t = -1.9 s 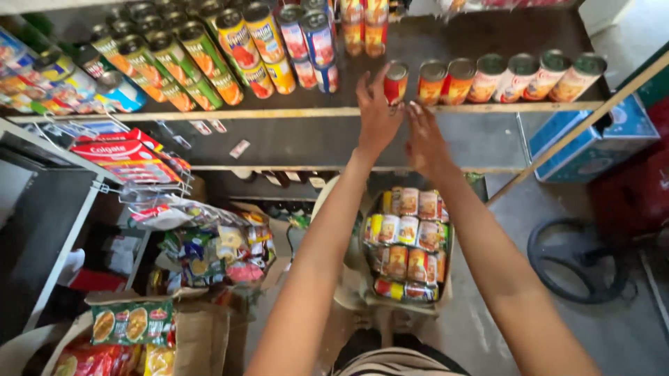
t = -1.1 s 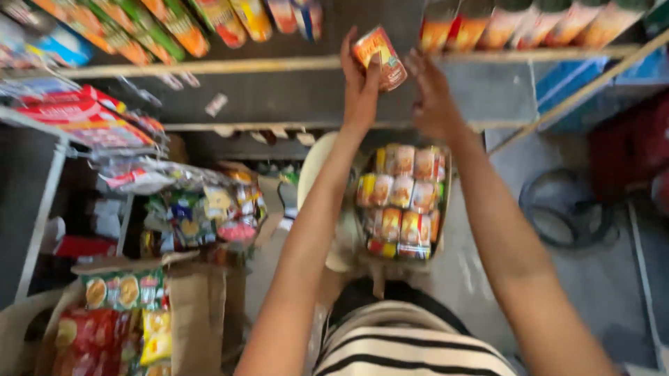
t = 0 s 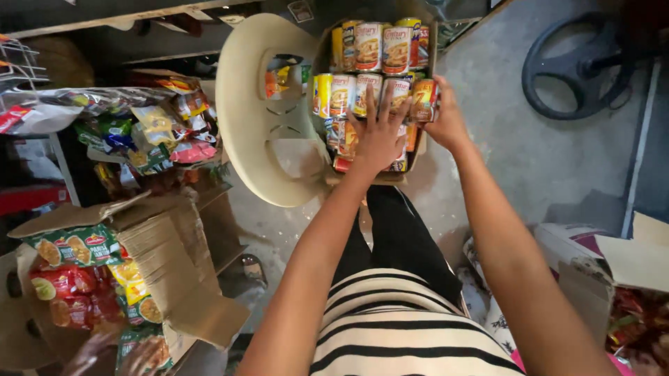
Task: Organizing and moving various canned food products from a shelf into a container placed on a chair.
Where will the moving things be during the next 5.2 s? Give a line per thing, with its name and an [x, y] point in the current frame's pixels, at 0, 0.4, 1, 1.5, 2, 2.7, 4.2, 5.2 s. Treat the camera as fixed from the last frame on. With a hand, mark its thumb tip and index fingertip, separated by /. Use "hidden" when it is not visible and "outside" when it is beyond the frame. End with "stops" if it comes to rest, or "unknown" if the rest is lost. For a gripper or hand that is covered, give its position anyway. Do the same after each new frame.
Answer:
orange Lucky 7 can: [423, 100] [416, 105] [416, 98] [425, 102] [427, 91] [435, 93] [425, 79] [425, 79]
yellow Argentina can: [323, 94] [323, 94] [323, 94] [312, 97] [311, 91] [308, 95] [326, 39] hidden
left hand: [406, 138]/[410, 97] [402, 138]/[406, 100] [403, 136]/[405, 98] [325, 98]/[295, 81] [330, 91]/[296, 74] [318, 85]/[295, 75] [327, 48]/[314, 19] outside
right hand: [417, 123]/[437, 76] [416, 119]/[431, 78] [410, 132]/[435, 80] [409, 127]/[440, 82] [415, 119]/[445, 70] [425, 117]/[444, 55] [339, 81]/[326, 49] outside

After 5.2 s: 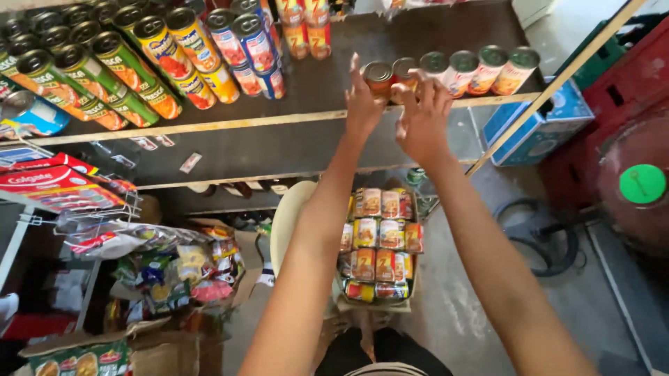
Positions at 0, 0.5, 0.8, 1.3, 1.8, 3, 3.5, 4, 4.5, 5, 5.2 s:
orange Lucky 7 can: [377, 80] [383, 155] [376, 250] [368, 265] [362, 254] [352, 253] stops
orange Lucky 7 can: [403, 75] [403, 75] [403, 75] [403, 75] [403, 75] [403, 75] [403, 75] [381, 96] [356, 207] [366, 229] [366, 227]
left hand: [392, 88]/[354, 53] [389, 157]/[373, 148] [356, 237]/[366, 237] [361, 290]/[355, 278] [358, 288]/[356, 282] [384, 213]/[386, 201] [415, 83]/[388, 53] [388, 93]/[371, 84] [364, 211]/[354, 207] [370, 233]/[357, 219] [370, 231]/[354, 213]
right hand: [403, 120]/[399, 87] [386, 197]/[410, 146] [376, 270]/[376, 223] [372, 270]/[368, 256] [366, 261]/[368, 253] [385, 213]/[381, 194] [420, 122]/[425, 87] [413, 151]/[425, 115] [373, 229]/[369, 196] [375, 241]/[371, 220] [378, 239]/[374, 217]

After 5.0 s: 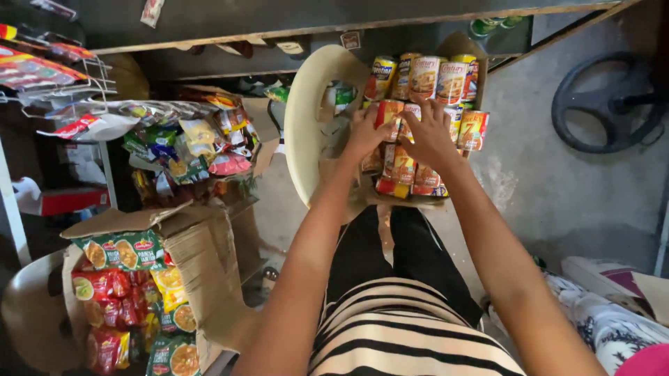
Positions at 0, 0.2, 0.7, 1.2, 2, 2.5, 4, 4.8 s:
white Century Tuna can: hidden hidden hidden hidden [401, 35] [402, 64] hidden [387, 73]
white Century Tuna can: hidden hidden hidden hidden hidden hidden outside [447, 107]
left hand: [394, 124]/[378, 103] [394, 121]/[374, 96] outside outside [404, 51]/[373, 10] [407, 90]/[394, 44] outside [440, 123]/[428, 100]
right hand: [402, 141]/[400, 113] [407, 140]/[405, 111] outside outside [425, 89]/[417, 54] [417, 103]/[414, 78] outside [440, 144]/[449, 80]

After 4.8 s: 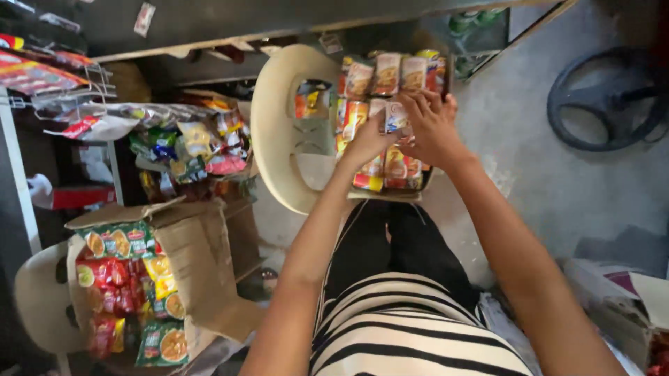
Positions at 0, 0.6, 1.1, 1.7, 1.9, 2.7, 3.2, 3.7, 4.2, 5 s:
white Century Tuna can: [395, 117] [395, 123] [386, 125] [376, 126] stops
white Century Tuna can: hidden hidden hidden hidden outside outside [437, 76] [396, 67] [374, 76] [378, 87]
left hand: [403, 130]/[395, 110] [395, 139]/[374, 112] [422, 102]/[413, 66] outside outside outside [414, 76]/[437, 62] [388, 93]/[363, 63] [381, 117]/[360, 80] outside
right hand: [398, 149]/[399, 93] [397, 153]/[415, 101] [421, 110]/[417, 77] outside outside outside [450, 105]/[462, 36] [397, 91]/[406, 34] [382, 103]/[383, 50] outside

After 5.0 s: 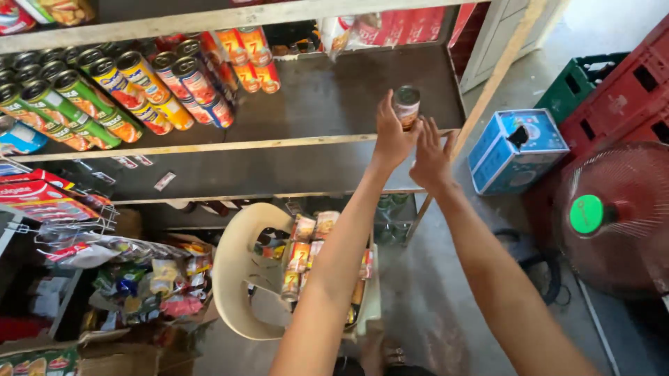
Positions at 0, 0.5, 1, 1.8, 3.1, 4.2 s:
orange Lucky 7 can: [366, 263] [366, 263] [366, 263] [367, 266] [359, 263] [352, 270]
white Century Tuna can: [406, 107] [397, 109] [319, 214] [317, 254] [306, 252] hidden
white Century Tuna can: [326, 225] [326, 225] [326, 225] [326, 225] [326, 225] [305, 248]
left hand: [419, 120]/[390, 89] [406, 114]/[390, 101] [327, 210]/[306, 196] [326, 259]/[305, 238] [315, 262]/[294, 246] [316, 252]/[317, 241]
right hand: [422, 159]/[423, 120] [425, 164]/[425, 120] [365, 203]/[366, 174] [359, 264]/[354, 249] [351, 273]/[352, 232] [322, 255]/[323, 242]

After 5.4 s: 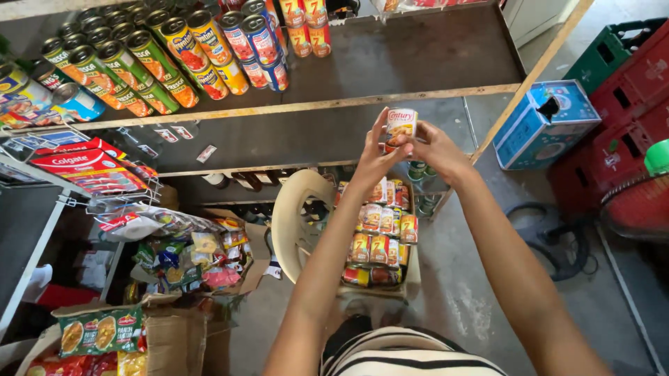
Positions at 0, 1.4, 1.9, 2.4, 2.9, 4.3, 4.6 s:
white Century Tuna can: [401, 125] [392, 180] [392, 168] [442, 69] [448, 30] stops
left hand: [410, 148]/[386, 109] [395, 197]/[388, 181] [393, 173]/[392, 162] [442, 97]/[420, 52] [444, 66]/[425, 38] [439, 70]/[426, 45] [440, 73]/[426, 47]
right hand: [404, 142]/[403, 124] [404, 199]/[395, 159] [391, 188]/[395, 147] [432, 84]/[454, 54] [443, 37]/[474, 6] [435, 51]/[458, 41] [437, 63]/[456, 50]

